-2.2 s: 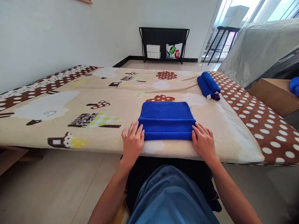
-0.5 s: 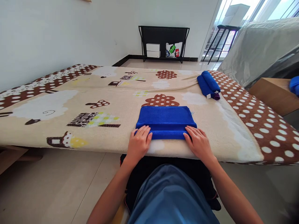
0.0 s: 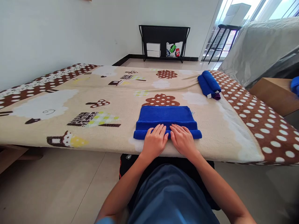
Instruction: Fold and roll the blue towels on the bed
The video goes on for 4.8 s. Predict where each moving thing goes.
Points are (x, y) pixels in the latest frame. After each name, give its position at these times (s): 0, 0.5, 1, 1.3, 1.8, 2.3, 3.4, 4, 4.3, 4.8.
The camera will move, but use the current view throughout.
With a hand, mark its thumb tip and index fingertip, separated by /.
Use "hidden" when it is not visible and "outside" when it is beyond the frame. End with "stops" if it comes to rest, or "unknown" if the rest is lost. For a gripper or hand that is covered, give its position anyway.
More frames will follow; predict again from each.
left hand: (166, 134)/(167, 127) (158, 131)/(160, 125) (144, 129)/(145, 124) (138, 140)/(144, 131) (141, 135)/(148, 129) (151, 136)/(157, 130) (160, 131)/(161, 126) (168, 130)/(168, 125) (149, 126)/(150, 124) (152, 123)/(151, 120)
right hand: (172, 133)/(170, 127) (180, 132)/(177, 126) (192, 128)/(189, 123) (199, 138)/(193, 130) (194, 134)/(189, 131) (184, 135)/(179, 131) (177, 131)/(177, 126) (173, 128)/(171, 124) (188, 125)/(187, 122) (182, 122)/(180, 120)

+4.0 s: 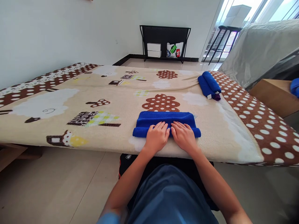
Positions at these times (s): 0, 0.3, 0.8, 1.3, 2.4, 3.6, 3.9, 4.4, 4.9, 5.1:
plain blue towel: (167, 123) (167, 124) (166, 124) (166, 124) (167, 123) (165, 126) (165, 126) (165, 125) (166, 128) (165, 130)
left hand: (168, 130)/(168, 125) (149, 126)/(150, 124) (152, 123)/(152, 120) (163, 122)/(163, 117) (148, 116)/(147, 112) (151, 134)/(156, 128) (163, 137)/(164, 127) (138, 138)/(145, 128) (137, 135)/(142, 129) (136, 135)/(141, 127)
right hand: (173, 128)/(171, 125) (188, 126)/(187, 123) (183, 122)/(180, 120) (172, 121)/(169, 118) (189, 116)/(188, 113) (186, 133)/(180, 124) (175, 138)/(170, 126) (193, 137)/(188, 127) (195, 135)/(191, 130) (195, 135)/(190, 129)

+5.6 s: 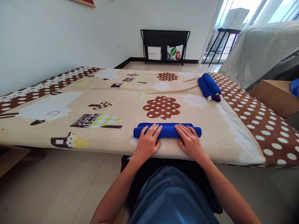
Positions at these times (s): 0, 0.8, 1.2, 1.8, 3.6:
left hand: (158, 139)/(163, 127) (138, 131)/(141, 125) (165, 133)/(169, 122) (144, 131)/(146, 122) (170, 141)/(173, 129)
right hand: (182, 139)/(175, 127) (195, 130)/(189, 123) (172, 131)/(166, 122) (191, 131)/(188, 122) unknown

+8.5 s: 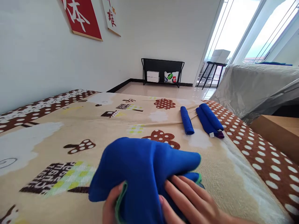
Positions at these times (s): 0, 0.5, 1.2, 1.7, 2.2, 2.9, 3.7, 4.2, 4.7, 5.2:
blue towel with green trim: hidden hidden (54, 142) (46, 144) (51, 147) (135, 174) (163, 188) (168, 195) (186, 140) (169, 168)
stack of blue towels: hidden hidden (53, 158) (45, 154) stops

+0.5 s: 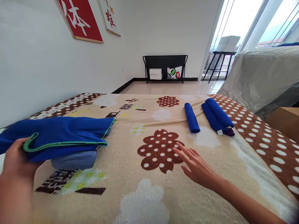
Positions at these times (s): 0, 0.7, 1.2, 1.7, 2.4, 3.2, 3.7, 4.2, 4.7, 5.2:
blue towel with green trim: hidden (63, 145) (55, 147) (58, 151) (136, 178) (165, 195) (170, 202) (185, 147) (173, 170) (172, 178)
stack of blue towels: hidden (62, 160) (55, 157) stops
right hand: (186, 164)/(174, 149) (193, 163)/(187, 153) (228, 196)/(216, 185) unknown

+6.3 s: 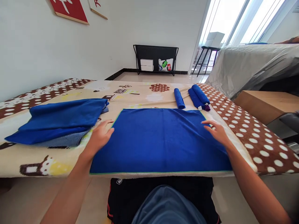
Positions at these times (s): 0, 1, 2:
left hand: (113, 129)/(114, 123) (125, 109)/(124, 109) (135, 108)/(137, 105)
right hand: (205, 127)/(203, 124) (179, 105)/(179, 99) (189, 107)/(188, 105)

